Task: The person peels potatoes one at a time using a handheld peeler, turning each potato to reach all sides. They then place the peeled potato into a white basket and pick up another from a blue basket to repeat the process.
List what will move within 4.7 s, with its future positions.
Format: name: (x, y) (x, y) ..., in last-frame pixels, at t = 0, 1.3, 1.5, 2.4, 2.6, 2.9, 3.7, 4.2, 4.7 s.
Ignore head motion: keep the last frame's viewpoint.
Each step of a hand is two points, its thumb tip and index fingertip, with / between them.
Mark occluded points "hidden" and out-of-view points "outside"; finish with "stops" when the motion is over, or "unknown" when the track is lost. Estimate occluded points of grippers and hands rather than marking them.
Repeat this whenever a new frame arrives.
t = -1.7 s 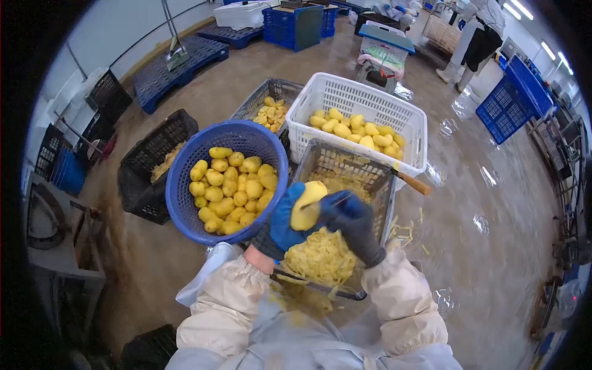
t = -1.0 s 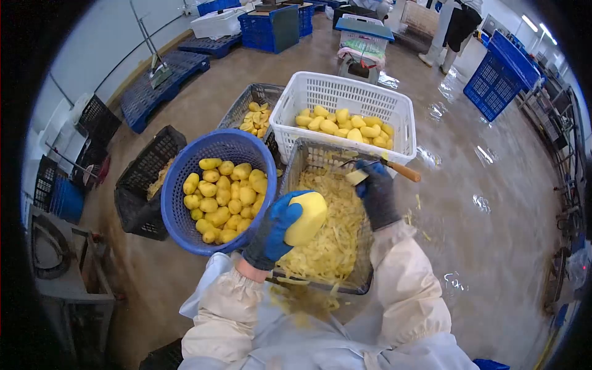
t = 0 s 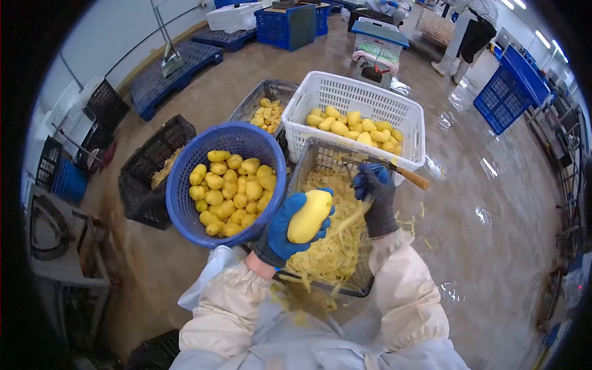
oval yellow potato: (310, 216) (307, 210) (310, 209) (307, 207) (299, 197) (299, 191) (296, 187) (292, 189) (317, 169)
metal handheld peeler: (356, 164) (321, 199) (364, 163) (367, 165) (342, 186) (305, 200) (349, 162) (308, 189) (333, 183)
left hand: (297, 193)/(326, 193) (292, 190)/(319, 192) (296, 188)/(327, 189) (322, 222)/(318, 176) (295, 189)/(300, 169) (285, 178)/(298, 178) (276, 171)/(285, 172) (277, 173)/(295, 172) (303, 173)/(320, 168)
right hand: (366, 168)/(361, 171) (338, 190)/(338, 191) (369, 168)/(367, 171) (376, 166)/(371, 170) (353, 176)/(350, 181) (310, 201)/(312, 200) (346, 168)/(345, 169) (328, 181)/(330, 178) (344, 181)/(343, 182)

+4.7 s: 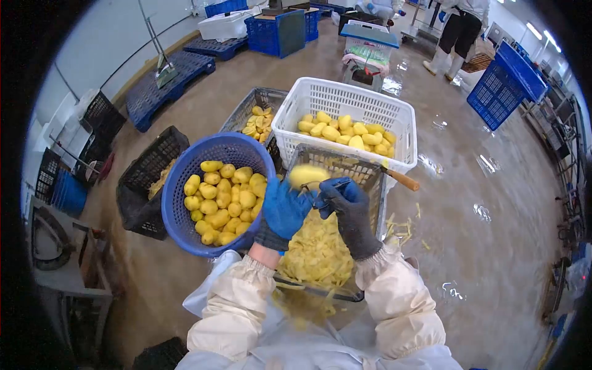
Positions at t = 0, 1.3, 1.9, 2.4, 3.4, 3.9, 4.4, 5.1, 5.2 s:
oval yellow potato: (308, 176) (358, 130) stops
large long yellow potato: (259, 184) (257, 189) (246, 174) (294, 196) (302, 205) (293, 198) (309, 221) (307, 211) (301, 204)
metal handheld peeler: (315, 190) (327, 178) (323, 187) (283, 233) (343, 174) (291, 213) (333, 178) (342, 178) (303, 211)
left hand: (287, 181)/(305, 175) (262, 189)/(261, 177) (243, 167)/(250, 165) (278, 187)/(298, 184) (280, 189)/(299, 190) (269, 182)/(287, 182) (293, 209)/(315, 202) (288, 193)/(310, 195) (284, 191)/(305, 191)
right hand: (327, 187)/(326, 189) (336, 173)/(332, 178) (333, 177)/(332, 180) (287, 232)/(292, 226) (338, 180)/(339, 181) (304, 211)/(306, 204) (331, 187)/(334, 184) (335, 187)/(335, 187) (315, 210)/(317, 207)

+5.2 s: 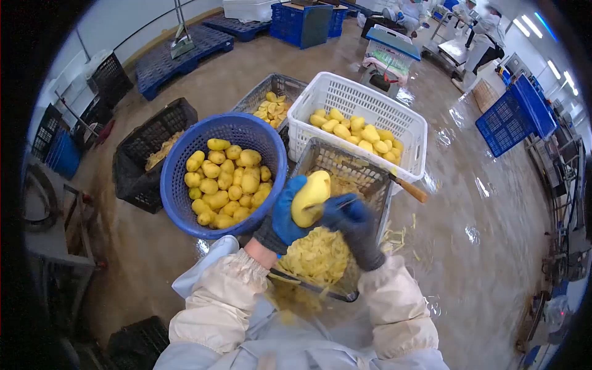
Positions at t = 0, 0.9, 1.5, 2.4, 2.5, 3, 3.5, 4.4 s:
large long yellow potato: (311, 198) (319, 204) (314, 202) (315, 200) (314, 198) (308, 194) (326, 216) (313, 200)
metal handheld peeler: (322, 206) (373, 179) (341, 188) (353, 186) (349, 192) (319, 199) (373, 169) (356, 187)
left hand: (303, 182)/(323, 186) (307, 183)/(331, 184) (302, 184)/(325, 186) (302, 182)/(323, 181) (303, 182)/(324, 183) (298, 179)/(321, 180) (320, 205)/(339, 198) (299, 185)/(317, 177)
right hand: (335, 207)/(337, 203) (380, 181)/(376, 181) (342, 194)/(343, 191) (364, 178)/(359, 172) (361, 180)/(357, 172) (339, 197)/(340, 193) (370, 174)/(368, 173) (360, 188)/(355, 189)

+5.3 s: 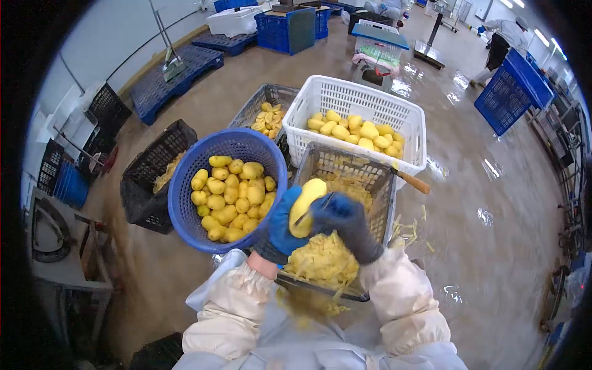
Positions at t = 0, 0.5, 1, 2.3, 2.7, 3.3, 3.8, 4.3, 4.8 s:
large long yellow potato: (307, 207) (307, 205) (314, 203) (322, 218) (314, 208) (311, 210) (309, 204) (318, 215) (322, 225)
metal handheld peeler: (310, 215) (347, 186) (318, 213) (371, 164) (361, 175) (353, 176) (316, 217) (362, 185) (373, 171)
left hand: (291, 188)/(317, 187) (298, 193)/(316, 190) (306, 192)/(325, 190) (314, 204)/(331, 195) (300, 192)/(326, 190) (295, 191)/(316, 191) (294, 186)/(318, 185) (303, 194)/(337, 201) (307, 206)/(337, 208)
right hand: (325, 205)/(324, 207) (351, 183)/(351, 181) (324, 207)/(324, 206) (373, 169)/(369, 173) (364, 175)/(361, 177) (351, 181)/(351, 181) (333, 203)/(334, 200) (366, 182)/(363, 186) (371, 178)/(368, 180)

